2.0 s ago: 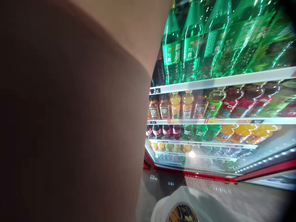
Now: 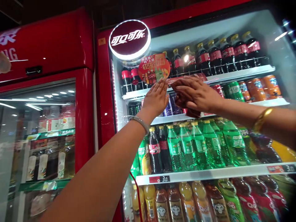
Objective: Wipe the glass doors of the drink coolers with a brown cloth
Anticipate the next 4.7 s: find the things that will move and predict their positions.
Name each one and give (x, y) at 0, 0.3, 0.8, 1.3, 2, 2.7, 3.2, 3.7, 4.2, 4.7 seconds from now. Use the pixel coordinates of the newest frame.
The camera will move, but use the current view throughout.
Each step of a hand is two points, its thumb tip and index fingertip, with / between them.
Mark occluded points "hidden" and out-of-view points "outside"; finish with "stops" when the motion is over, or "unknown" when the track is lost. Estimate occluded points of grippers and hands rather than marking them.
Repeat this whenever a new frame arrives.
brown cloth: (186, 96) (163, 86) (143, 99) (133, 99) (137, 112) (129, 130) (142, 143) (155, 154) (186, 148) (195, 149)
left hand: (168, 94)/(169, 81) (159, 95)/(158, 81) (134, 101)/(135, 87) (130, 105)/(131, 92) (121, 119)/(122, 105) (123, 131)/(120, 117) (131, 138)/(126, 124) (135, 143)/(133, 128) (160, 141)/(153, 126) (162, 143)/(157, 128)
right hand: (183, 98)/(175, 85) (163, 91)/(160, 76) (141, 103)/(138, 88) (130, 105)/(129, 90) (131, 117)/(125, 106) (129, 136)/(124, 122) (143, 152)/(135, 139) (157, 160)/(146, 151) (184, 151)/(174, 142) (191, 153)/(183, 141)

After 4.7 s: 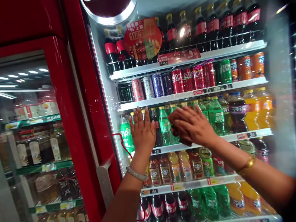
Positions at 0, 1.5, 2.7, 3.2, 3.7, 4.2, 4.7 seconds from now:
brown cloth: (181, 125) (208, 98) (218, 74) (236, 70) (246, 68) (252, 69) (258, 66)
left hand: (152, 122)/(147, 108) (218, 110)/(214, 96) (224, 93)/(226, 75) (240, 85)/(241, 67) (247, 84)/(255, 65) (250, 80)/(258, 64) (256, 78)/(267, 62)
right hand: (177, 129)/(171, 119) (218, 99)/(212, 86) (238, 87)/(233, 73) (241, 81)/(250, 61) (255, 81)/(251, 65) (262, 73)/(261, 58) (263, 72)/(260, 58)

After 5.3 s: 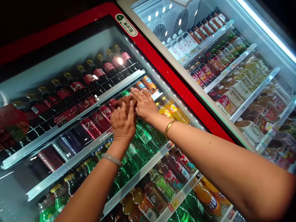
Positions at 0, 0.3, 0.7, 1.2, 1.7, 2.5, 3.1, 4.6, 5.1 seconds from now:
brown cloth: (125, 105) (126, 105) (130, 100) (143, 99) (145, 91) (163, 86) (173, 89) (177, 91) (173, 99)
left hand: (127, 112)/(122, 99) (134, 116)/(134, 103) (136, 110)/(135, 97) (144, 110)/(148, 98) (145, 101)/(148, 88) (164, 95)/(168, 82) (177, 105)/(179, 91) (191, 98)/(185, 85) (181, 105)/(179, 92)
right hand: (135, 105)/(128, 94) (140, 104)/(131, 96) (142, 97)/(136, 88) (146, 93)/(141, 83) (155, 92)/(146, 85) (162, 83)/(157, 71) (172, 85)/(165, 76) (182, 86)/(173, 82) (183, 94)/(175, 84)

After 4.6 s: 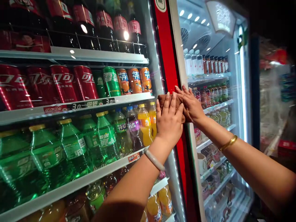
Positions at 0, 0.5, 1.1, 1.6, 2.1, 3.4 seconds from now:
brown cloth: (171, 107) (163, 112) (160, 119) (166, 126) (150, 131) (114, 178)
left hand: (180, 121)/(182, 105) (168, 124)/(174, 109) (163, 133)/(167, 117) (161, 139)/(166, 124) (153, 149)/(151, 127) (75, 172)/(62, 154)
right hand: (178, 104)/(172, 94) (176, 113)/(174, 98) (167, 130)/(170, 115) (166, 136)/(169, 122) unknown

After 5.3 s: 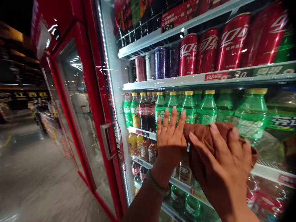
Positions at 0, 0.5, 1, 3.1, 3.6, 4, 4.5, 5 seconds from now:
brown cloth: (215, 145) (174, 131) (145, 121) (122, 119) (115, 117) (118, 134) (123, 139) (127, 145)
left hand: (180, 130)/(183, 112) (176, 133)/(180, 115) (142, 124)/(142, 109) (122, 124)/(122, 114) (113, 124)/(113, 113) (114, 133)/(112, 122) (118, 143)/(117, 133) (126, 150)/(129, 141)

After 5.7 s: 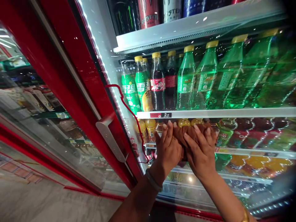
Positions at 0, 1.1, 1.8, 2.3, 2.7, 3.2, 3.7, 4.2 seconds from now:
brown cloth: (192, 139) (224, 139) (237, 129) (288, 129) outside outside outside outside
left hand: (176, 140)/(176, 125) (194, 137)/(197, 123) (203, 134)/(209, 121) (251, 140)/(271, 124) (278, 134)/outside outside outside outside
right hand: (190, 143)/(190, 134) (219, 140)/(224, 130) (232, 135)/(236, 124) (281, 136)/(292, 124) outside outside outside outside

